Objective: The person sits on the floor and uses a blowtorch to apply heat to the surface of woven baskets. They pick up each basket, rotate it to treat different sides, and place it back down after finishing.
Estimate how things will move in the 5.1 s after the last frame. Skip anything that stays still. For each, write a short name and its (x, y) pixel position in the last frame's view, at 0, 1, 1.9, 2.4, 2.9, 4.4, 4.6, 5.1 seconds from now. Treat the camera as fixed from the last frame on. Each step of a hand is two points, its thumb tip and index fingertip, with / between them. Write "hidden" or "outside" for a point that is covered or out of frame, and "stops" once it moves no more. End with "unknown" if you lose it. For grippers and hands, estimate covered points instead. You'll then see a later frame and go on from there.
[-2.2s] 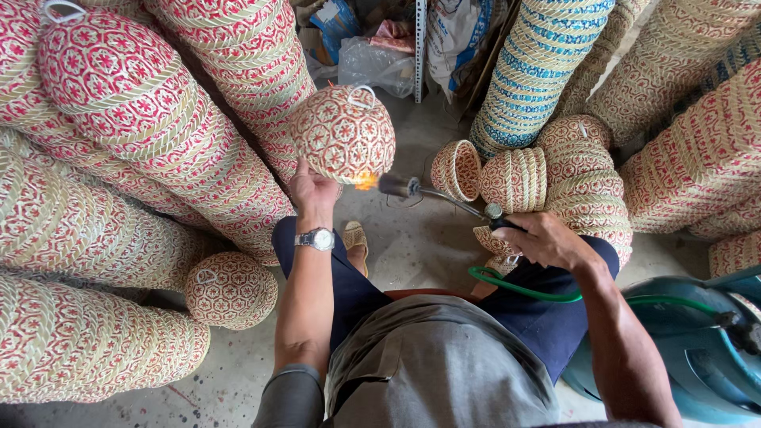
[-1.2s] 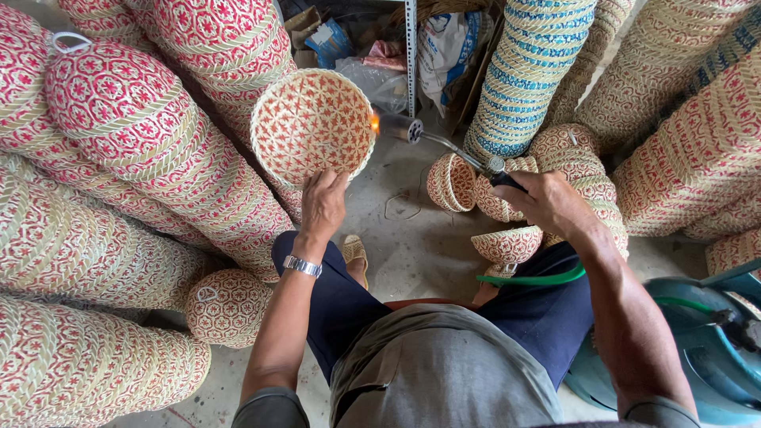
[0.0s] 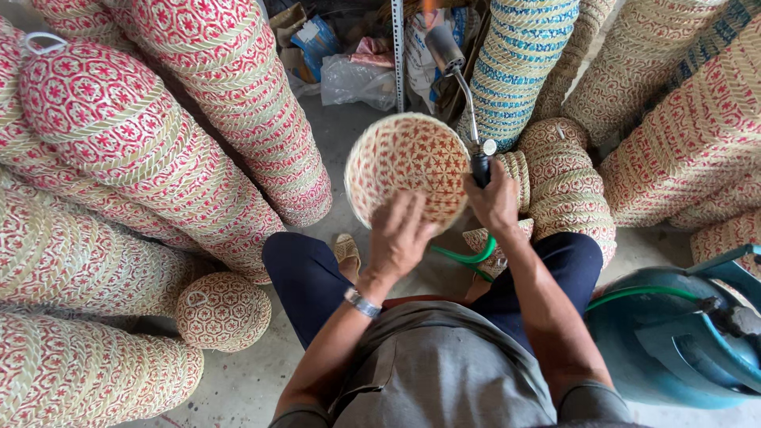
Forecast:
gas blowtorch with green hose: (468, 105) (410, 218) (424, 198) (418, 198) (440, 183) (452, 172) (461, 175) (446, 198)
red-patterned woven basket: (408, 174) (356, 158) (325, 150) (326, 154) (334, 158) (343, 180) (341, 184) (312, 136)
left hand: (434, 223)/(418, 192) (342, 207)/(333, 193) (326, 206)/(307, 196) (325, 204)/(310, 196) (318, 204)/(311, 195) (297, 155)/(294, 145) (294, 149)/(293, 140) (314, 177)/(316, 175)
right hand: (467, 176)/(480, 169) (446, 253)/(460, 254) (456, 246)/(467, 243) (448, 243)/(464, 240) (469, 228)/(476, 223) (503, 216)/(509, 238) (517, 219)/(522, 241) (502, 233)/(508, 252)

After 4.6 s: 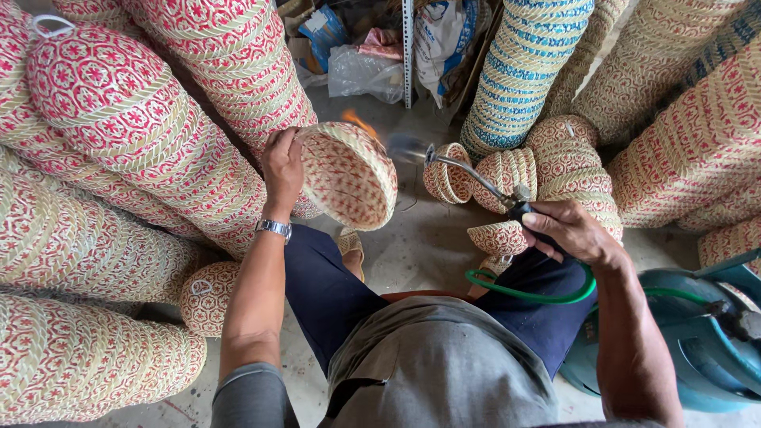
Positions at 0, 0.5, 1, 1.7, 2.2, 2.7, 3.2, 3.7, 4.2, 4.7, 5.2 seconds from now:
gas blowtorch with green hose: (468, 170) (452, 192) (476, 139) (445, 163) (464, 158) (454, 153) (495, 134) (507, 133) (492, 131) (489, 135) (457, 171)
red-patterned woven basket: (346, 175) (317, 125) (185, 228) (178, 304) (204, 306) stops
red-patterned woven basket: (455, 174) (455, 174) (455, 174) (455, 174) (455, 174) (455, 174) (455, 174) (455, 174) (450, 176) (421, 211) (403, 245)
red-patterned woven basket: (438, 175) (438, 175) (438, 175) (438, 175) (438, 175) (438, 175) (438, 175) (438, 175) (442, 171) (417, 204) (417, 236)
left hand: (299, 138)/(299, 129) (319, 167)/(321, 165) (238, 260)/(232, 245) (192, 345)/(160, 324) (240, 324)/(204, 315) (232, 310)/(204, 296) (267, 210)/(251, 194) (429, 228)/(434, 209) (451, 208)/(451, 207) (431, 230)/(442, 220) (413, 241)/(409, 240)
right hand: (524, 216)/(528, 239) (508, 230)/(513, 249) (516, 196)/(516, 215) (487, 206)/(492, 221) (500, 203)/(510, 219) (490, 203)/(496, 222) (509, 189)/(508, 201) (515, 180)/(515, 191) (500, 176)/(502, 183) (496, 178)/(499, 186) (467, 210)/(477, 210)

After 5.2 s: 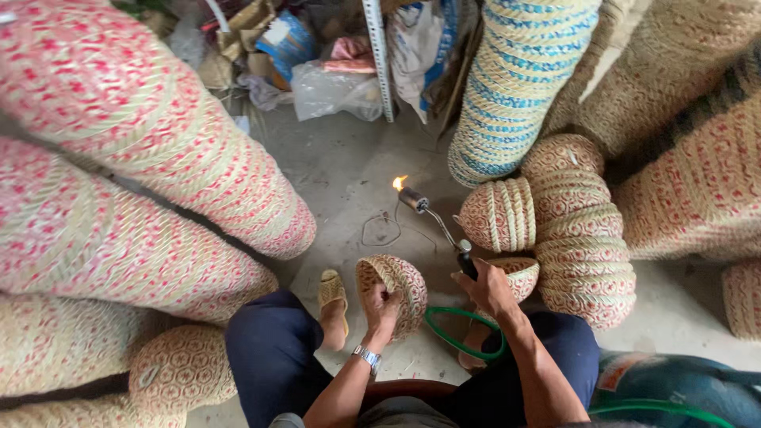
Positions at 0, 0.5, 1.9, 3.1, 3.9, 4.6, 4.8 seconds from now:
gas blowtorch with green hose: (442, 226) (427, 259) (462, 246) (386, 349) (412, 302) stops
red-patterned woven basket: (389, 295) (401, 334) (347, 279) (235, 227) (245, 260) (271, 270) (271, 263)
red-patterned woven basket: (402, 294) (400, 334) hidden (336, 307) stops
left hand: (398, 295)/(394, 292) (403, 317)/(398, 324) (300, 288)/(307, 289) (158, 296)/(175, 265) (129, 292)/(150, 312) (210, 280)/(217, 301) (208, 276)/(218, 298)
right hand: (454, 276)/(467, 272) (414, 317)/(454, 306) (474, 297)/(484, 312) (449, 406)/(461, 398) (480, 366)/(495, 379) (465, 369)/(477, 364) (468, 361)/(483, 358)

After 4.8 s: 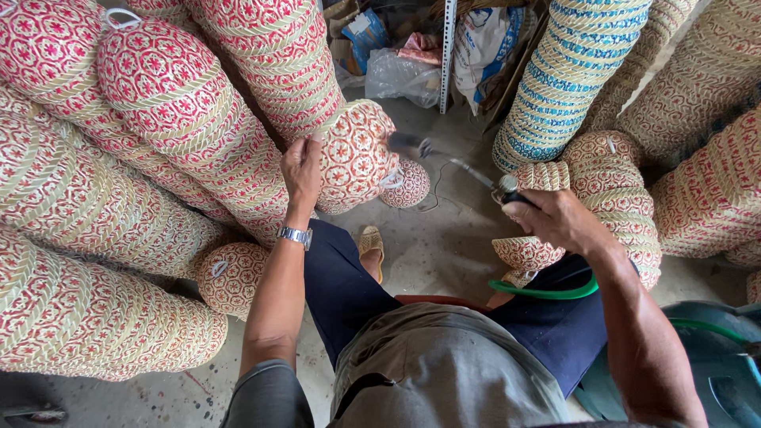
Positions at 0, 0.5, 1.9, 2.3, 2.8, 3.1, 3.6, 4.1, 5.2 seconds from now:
gas blowtorch with green hose: (466, 169) (445, 175) (481, 180) (451, 176) (475, 165) (480, 154) (450, 131) (514, 119) (430, 203)
red-patterned woven basket: (350, 156) (361, 148) (344, 135) (373, 145) (344, 136) (347, 120) (397, 138) (433, 171) (382, 141)
left hand: (315, 138)/(314, 162) (320, 153)/(331, 149) (283, 152)/(296, 140) (332, 146)/(340, 141) (357, 164)/(358, 157) (368, 179)/(370, 171) (401, 201)/(403, 196) (460, 237)/(459, 221) (363, 192)/(357, 179)
right hand: (511, 210)/(521, 218) (492, 223)/(500, 216) (527, 219)/(537, 241) (507, 217)/(511, 215) (520, 218)/(527, 218) (522, 209)/(525, 207) (488, 181)/(499, 180) (489, 185)/(506, 191) (466, 239)/(476, 227)

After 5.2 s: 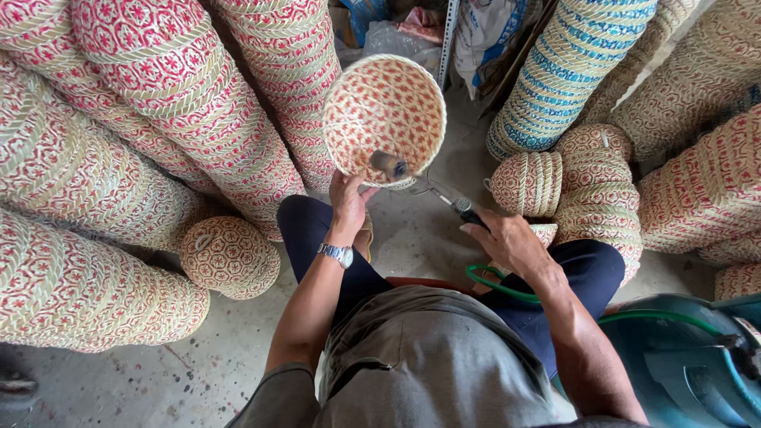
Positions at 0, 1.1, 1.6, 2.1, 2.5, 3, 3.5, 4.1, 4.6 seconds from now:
gas blowtorch with green hose: (433, 189) (456, 187) (426, 176) (497, 178) (472, 176) (510, 141) (502, 137) (503, 159) (437, 173)
red-patterned woven basket: (384, 121) (349, 119) (410, 143) (385, 128) (403, 155) (417, 183) (429, 191) (381, 145) (334, 124)
left hand: (361, 174)/(356, 160) (353, 178)/(335, 167) (379, 188)/(367, 175) (336, 143)/(341, 149) (353, 142)/(351, 166) (363, 166)/(358, 189) (444, 253)/(433, 224) (326, 157)/(335, 151) (292, 157)/(297, 141)
right hand: (468, 229)/(477, 216) (482, 236)/(495, 234) (460, 219)/(469, 213) (518, 235)/(524, 254) (487, 223)/(499, 220) (508, 209)/(518, 215) (485, 193)/(494, 204) (548, 216)/(548, 240) (485, 223)/(493, 239)

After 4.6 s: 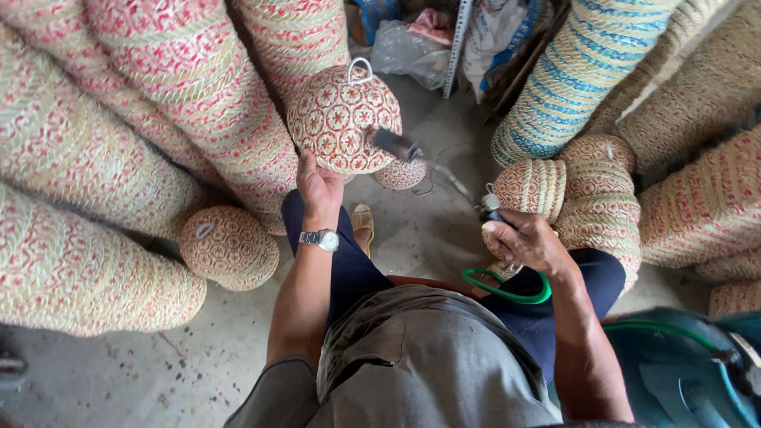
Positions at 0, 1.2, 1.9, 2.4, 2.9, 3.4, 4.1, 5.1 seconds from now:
gas blowtorch with green hose: (445, 174) (501, 151) (528, 145) (524, 137) (510, 129) (506, 146) (517, 135) (514, 191)
red-patterned woven basket: (345, 120) (220, 251) (215, 246) stops
red-patterned woven basket: (401, 168) (401, 168) (401, 168) (401, 168) (401, 168) (391, 172) (427, 189) (376, 81)
left hand: (301, 150)/(307, 135) (206, 283)/(199, 291) (231, 247)/(191, 240) (367, 168)/(364, 144) (407, 170)/(399, 159) (403, 163)/(392, 162) (419, 189)/(402, 183) (318, 105)/(339, 88)
right hand: (490, 226)/(498, 243) (530, 208)/(532, 220) (538, 201)/(534, 219) (528, 188)/(526, 200) (512, 174)/(514, 187) (507, 186)/(507, 198) (516, 175)/(514, 190) (537, 259)/(534, 284)

